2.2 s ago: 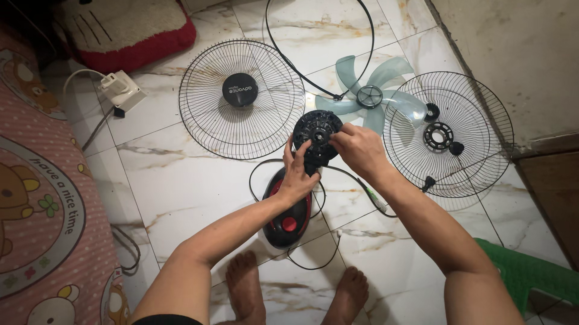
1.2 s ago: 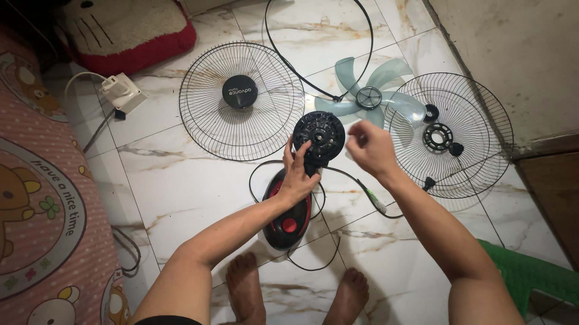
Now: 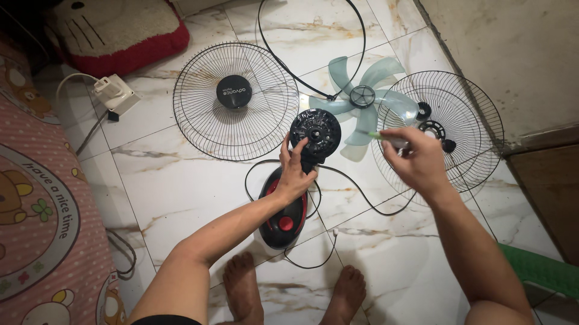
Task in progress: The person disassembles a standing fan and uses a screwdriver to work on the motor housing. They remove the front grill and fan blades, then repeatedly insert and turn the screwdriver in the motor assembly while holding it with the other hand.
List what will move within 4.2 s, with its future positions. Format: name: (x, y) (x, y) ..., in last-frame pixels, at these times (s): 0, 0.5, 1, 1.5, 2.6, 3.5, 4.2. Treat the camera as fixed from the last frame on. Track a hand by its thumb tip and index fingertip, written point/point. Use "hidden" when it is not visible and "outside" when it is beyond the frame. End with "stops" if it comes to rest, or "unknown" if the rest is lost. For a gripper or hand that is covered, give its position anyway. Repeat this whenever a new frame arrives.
green and white screwdriver: (385, 138) (353, 144) (350, 143) (334, 137) (343, 132) stops
right hand: (384, 146)/(385, 133) (350, 150)/(355, 139) (347, 148)/(352, 138) (342, 147)/(340, 143) (348, 134)/(361, 131) (342, 136)/(365, 133) (346, 139)/(352, 127)

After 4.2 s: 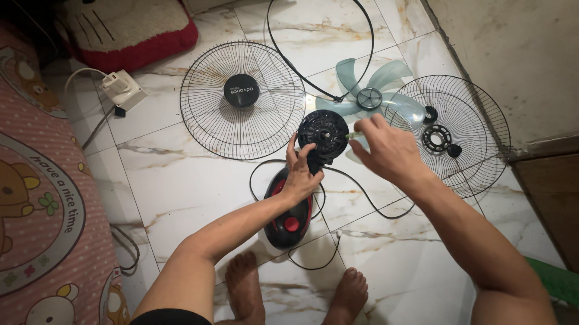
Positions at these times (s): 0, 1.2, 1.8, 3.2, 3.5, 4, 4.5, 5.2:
black and red fan body with motor housing: (322, 140) (324, 140) (323, 142) (327, 138) (331, 139) (333, 142) (325, 139) (312, 134)
green and white screwdriver: (356, 135) (352, 132) (348, 136) (361, 139) (365, 140) (372, 146) (363, 139) (349, 130)
left hand: (322, 170)/(313, 143) (322, 171)/(312, 141) (322, 173)/(311, 144) (324, 169)/(316, 139) (326, 170)/(322, 140) (322, 172)/(323, 140) (317, 169)/(314, 138) (312, 161)/(299, 132)
right hand: (355, 141)/(362, 130) (360, 142)/(357, 140) (355, 133)/(357, 129) (370, 144)/(367, 138) (368, 144)/(371, 139) (370, 150)/(369, 143) (353, 137)/(352, 134) (352, 140)/(354, 129)

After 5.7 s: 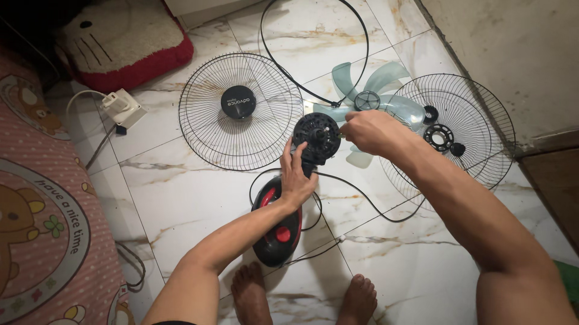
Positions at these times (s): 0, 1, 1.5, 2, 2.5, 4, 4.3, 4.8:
black and red fan body with motor housing: (316, 142) (312, 140) (313, 144) (313, 149) (309, 159) stops
green and white screwdriver: (342, 134) (363, 154) (354, 176) stops
left hand: (313, 172)/(304, 142) (311, 167)/(299, 139) (308, 173)/(303, 142) (307, 179)/(302, 147) (313, 187)/(280, 153) (314, 186)/(281, 144) (311, 189)/(280, 147) (311, 188)/(277, 147)
right hand: (349, 136)/(348, 138) (364, 156)/(365, 150) (352, 179)/(358, 170) (321, 153)/(315, 147) (320, 162)/(315, 150) (343, 156)/(341, 150) (336, 157)/(334, 152) (332, 156)/(333, 152)

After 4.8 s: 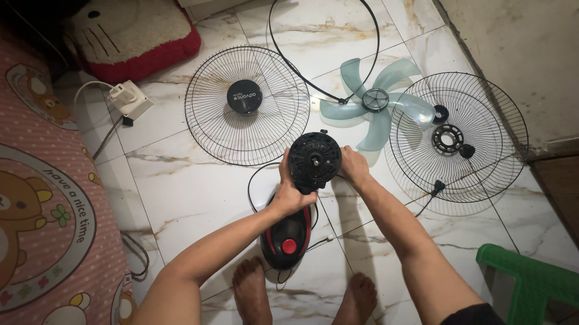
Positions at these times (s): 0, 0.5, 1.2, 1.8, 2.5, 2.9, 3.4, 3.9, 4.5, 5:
right hand: (339, 160)/(340, 156) (349, 148)/(346, 132) (331, 154)/(330, 134) (329, 155)/(328, 136) (356, 145)/(351, 137) (365, 132)/(360, 132) (338, 145)/(337, 138) (324, 149)/(318, 136) (322, 155)/(322, 150) (329, 151)/(323, 146)

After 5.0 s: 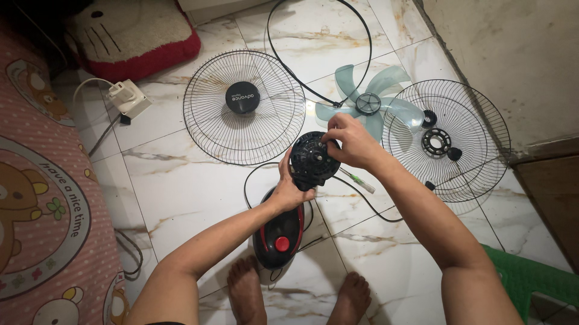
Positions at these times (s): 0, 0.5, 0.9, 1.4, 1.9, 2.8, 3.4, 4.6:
green and white screwdriver: (358, 181) (358, 181) (355, 180) (361, 129) (331, 145) (331, 144) hidden (331, 148)
right hand: (329, 147)/(323, 142) (357, 160)/(356, 155) (363, 183)/(366, 179) (367, 131)/(372, 123) (342, 147)/(346, 142) (341, 144)/(345, 142) (330, 149)/(320, 135) (339, 145)/(331, 127)

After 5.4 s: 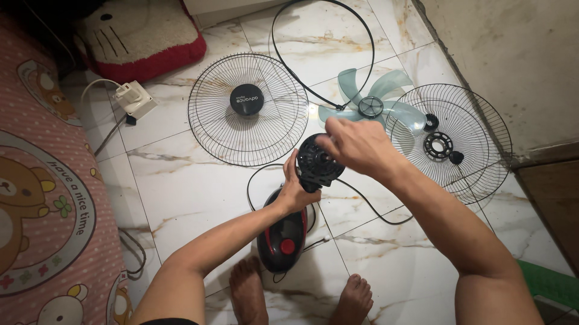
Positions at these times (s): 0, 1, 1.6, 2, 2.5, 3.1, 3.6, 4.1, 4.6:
green and white screwdriver: hidden (329, 142) (342, 142) (328, 146) (332, 142) (329, 141) (330, 139) (326, 136) (331, 140)
right hand: (327, 138)/(335, 132) (329, 141)/(324, 128) (346, 144)/(347, 132) (331, 149)/(326, 138) (338, 145)/(338, 136) (330, 146)/(330, 136) (331, 142)/(334, 136) (327, 137)/(332, 130) (336, 141)/(331, 135)

